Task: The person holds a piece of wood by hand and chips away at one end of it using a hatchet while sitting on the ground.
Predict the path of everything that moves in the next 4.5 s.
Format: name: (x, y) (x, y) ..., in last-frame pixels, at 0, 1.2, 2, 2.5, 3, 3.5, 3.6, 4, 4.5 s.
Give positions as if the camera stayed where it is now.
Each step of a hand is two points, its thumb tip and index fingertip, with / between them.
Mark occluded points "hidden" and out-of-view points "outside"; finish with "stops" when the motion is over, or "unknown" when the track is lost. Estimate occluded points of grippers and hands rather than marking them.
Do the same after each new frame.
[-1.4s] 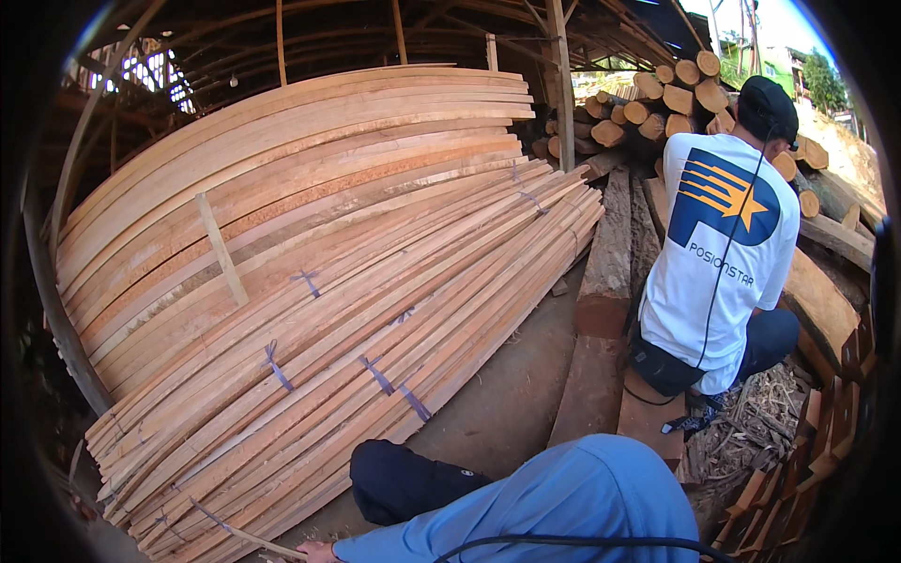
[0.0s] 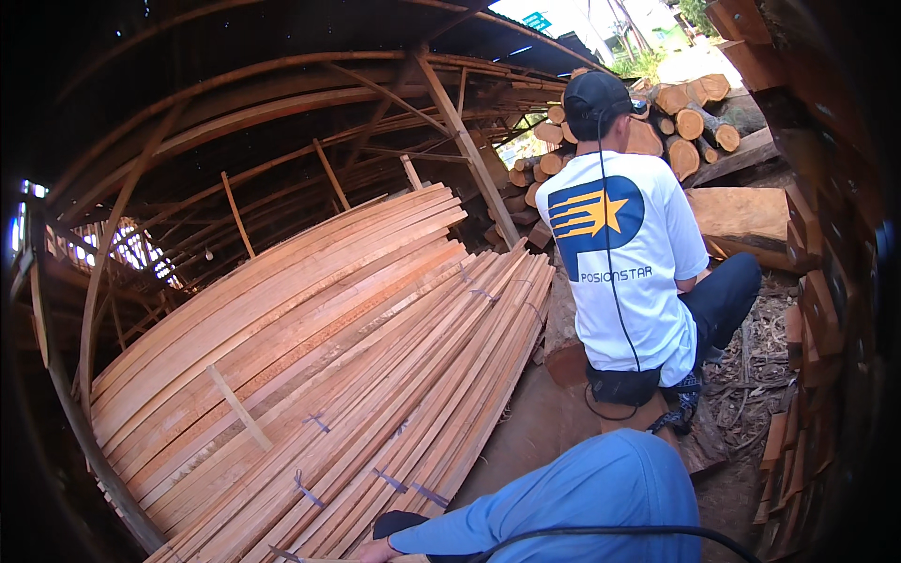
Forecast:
long wooden-handled hatchet blade: (327, 560) hidden outside outside outside outside outside outside outside

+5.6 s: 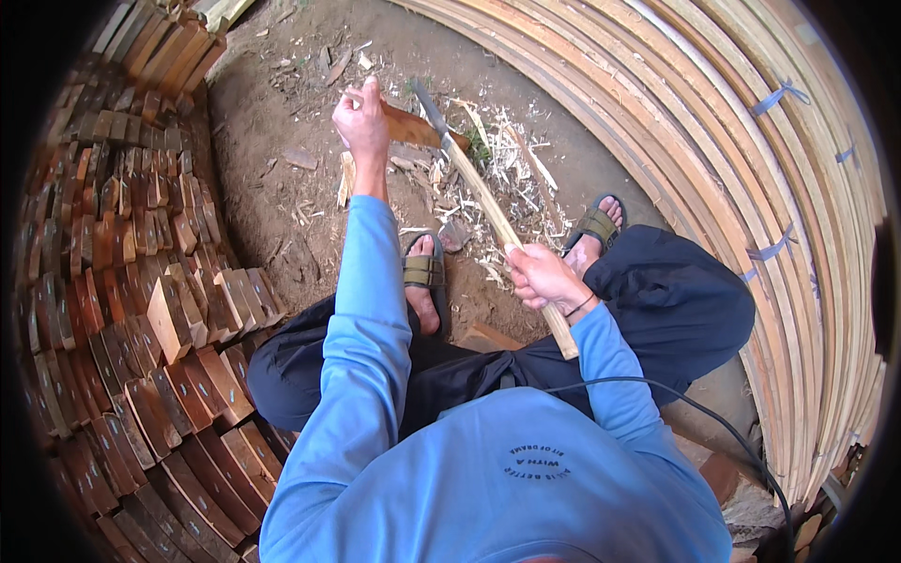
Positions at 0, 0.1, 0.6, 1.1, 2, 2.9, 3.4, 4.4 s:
long wooden-handled hatchet blade: (493, 211) (506, 196) (493, 217) (500, 204) (497, 218) (512, 185) (496, 215) (507, 204)
right hand: (507, 247)/(512, 269) (524, 229)/(522, 252) (507, 251)/(510, 273) (516, 245)/(527, 262) (513, 242)/(516, 267) (530, 221)/(530, 250) (510, 246)/(518, 275) (521, 245)/(534, 261)

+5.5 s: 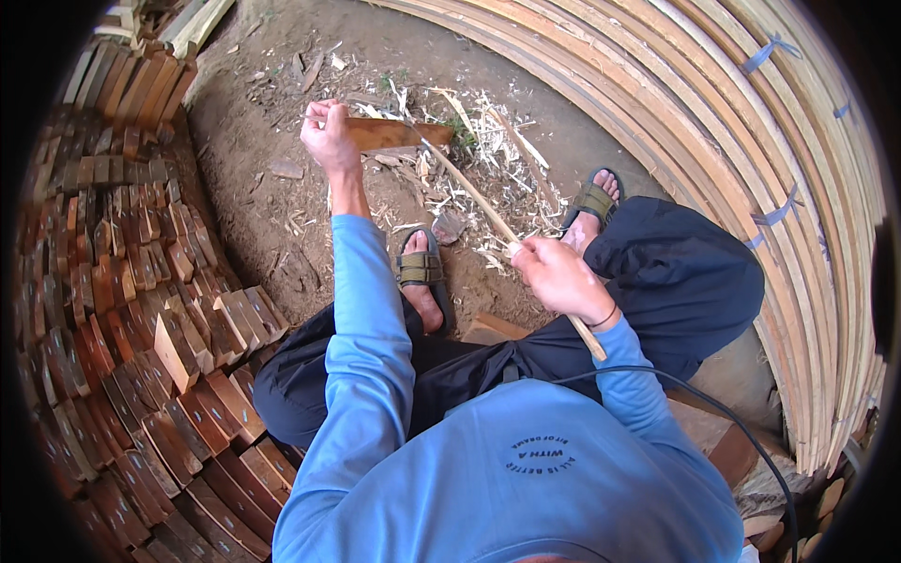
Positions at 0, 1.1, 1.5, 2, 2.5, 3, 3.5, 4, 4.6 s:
long wooden-handled hatchet blade: (493, 220) (489, 179) (483, 171) (482, 155) (488, 199) (489, 146) (496, 201) (482, 209) (482, 151)
left hand: (337, 106)/(333, 121) (327, 105)/(329, 113) (335, 106)/(332, 115) (348, 100)/(342, 104) (369, 94)/(360, 102) (357, 96)/(352, 101) (352, 100)/(343, 110) (338, 101)/(331, 114) (341, 105)/(334, 117)
right hand: (514, 252)/(525, 261) (515, 242)/(526, 251) (513, 234)/(517, 240) (509, 222)/(514, 232) (515, 240)/(518, 261) (516, 229)/(524, 242) (519, 242)/(525, 263) (506, 254)/(520, 274) (503, 233)/(514, 243)

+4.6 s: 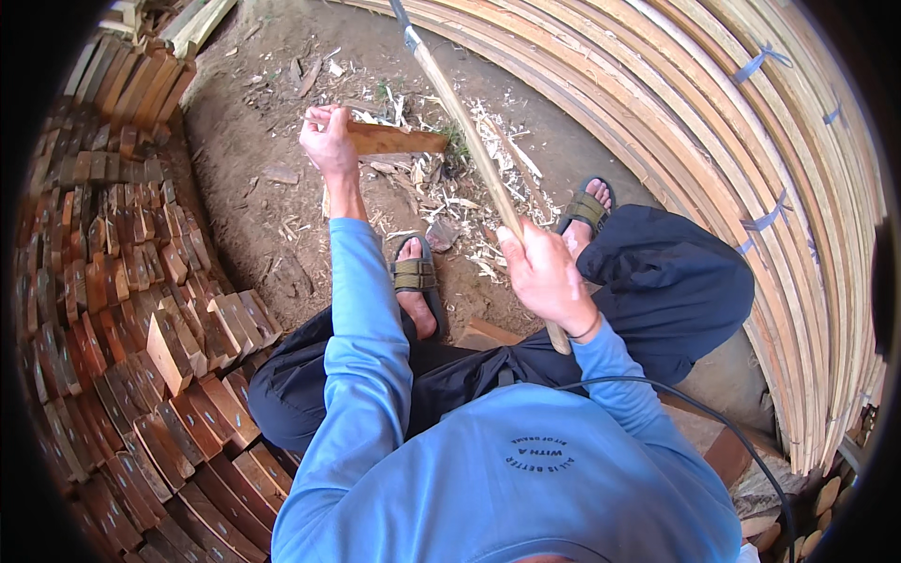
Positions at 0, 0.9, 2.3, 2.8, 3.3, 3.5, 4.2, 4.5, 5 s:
long wooden-handled hatchet blade: (481, 158) (483, 159) (481, 212) (477, 201) (477, 219) (483, 216) (473, 188) (477, 217) (488, 176)
right hand: (501, 238)/(510, 248) (526, 223)/(527, 248) (495, 250)/(510, 278) (498, 246)/(503, 237) (499, 249)/(492, 228) (513, 247)/(495, 235) (507, 255)/(499, 224) (502, 254)/(492, 237) (522, 242)/(514, 206)

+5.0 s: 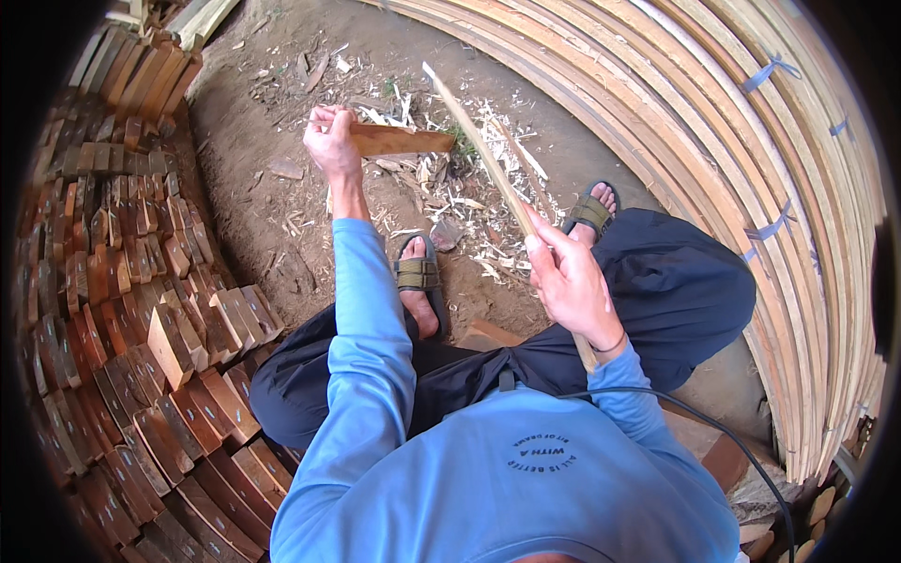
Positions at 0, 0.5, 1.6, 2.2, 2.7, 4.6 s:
long wooden-handled hatchet blade: (498, 177) (468, 161) (479, 203) (479, 210) (480, 173) (502, 163)
right hand: (531, 246)/(524, 208) (503, 228)/(495, 197) (496, 236)/(489, 213) (496, 235)/(488, 212) (506, 221)/(498, 190) (531, 236)/(524, 240)

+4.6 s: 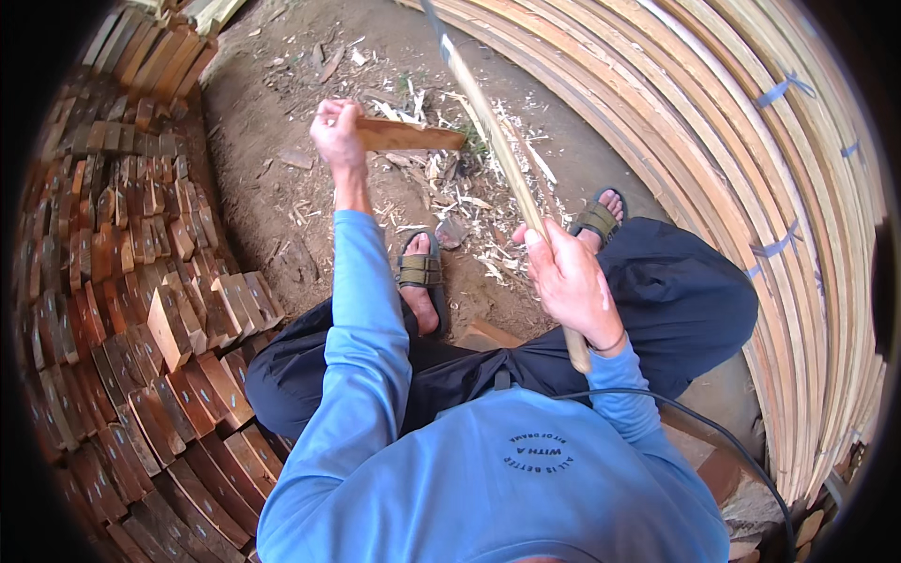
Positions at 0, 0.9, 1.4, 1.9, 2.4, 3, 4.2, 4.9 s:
long wooden-handled hatchet blade: (508, 165) (508, 136) (488, 213) (481, 200) (482, 197) (477, 201) (465, 182) (471, 166)
left hand: (352, 104)/(343, 116) (355, 106)/(350, 120) (374, 100)/(364, 111) (355, 103)/(348, 116) (357, 100)/(350, 114) (352, 107)/(344, 119) stops
right hand: (534, 239)/(527, 242) (516, 226)/(526, 224) (509, 249)/(512, 270) (505, 240)/(515, 251) (502, 250)/(513, 251) (500, 245)/(514, 250) (496, 241)/(506, 246) (498, 236)/(509, 241)

